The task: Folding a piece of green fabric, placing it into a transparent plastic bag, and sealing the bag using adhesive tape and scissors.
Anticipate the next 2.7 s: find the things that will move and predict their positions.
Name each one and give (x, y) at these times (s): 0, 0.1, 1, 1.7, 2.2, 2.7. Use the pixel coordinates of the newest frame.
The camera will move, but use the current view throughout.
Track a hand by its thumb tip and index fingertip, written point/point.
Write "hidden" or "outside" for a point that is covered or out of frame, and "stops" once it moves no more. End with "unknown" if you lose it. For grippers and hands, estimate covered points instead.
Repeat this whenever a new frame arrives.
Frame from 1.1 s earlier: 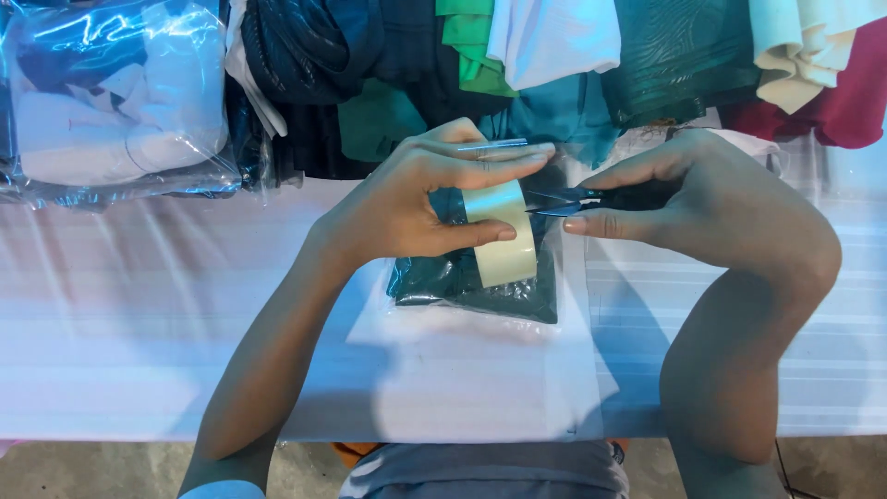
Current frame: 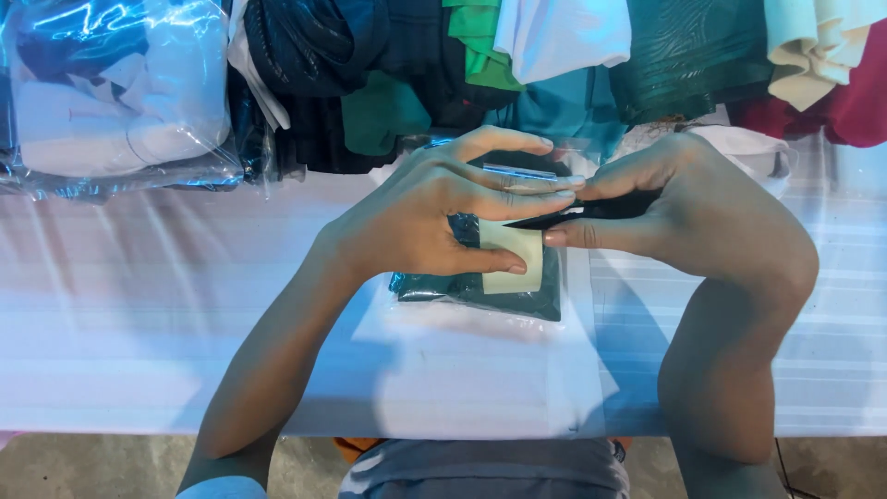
small black scissors: (582, 211) (580, 211) (588, 206) (654, 174) (609, 234) hidden
strip of clear tape: (520, 172) (520, 172) (522, 169) (501, 116) stops
left hand: (526, 268)/(569, 204) (527, 267)/(569, 204) (512, 219)/(568, 196) (506, 210)/(547, 138) (505, 219)/(547, 128) (511, 245)/(545, 121)
right hand: (559, 244)/(546, 213) (556, 244)/(539, 214) (559, 238)/(546, 210) (628, 211)/(640, 206) (592, 254)/(608, 214) (525, 237)/(522, 225)

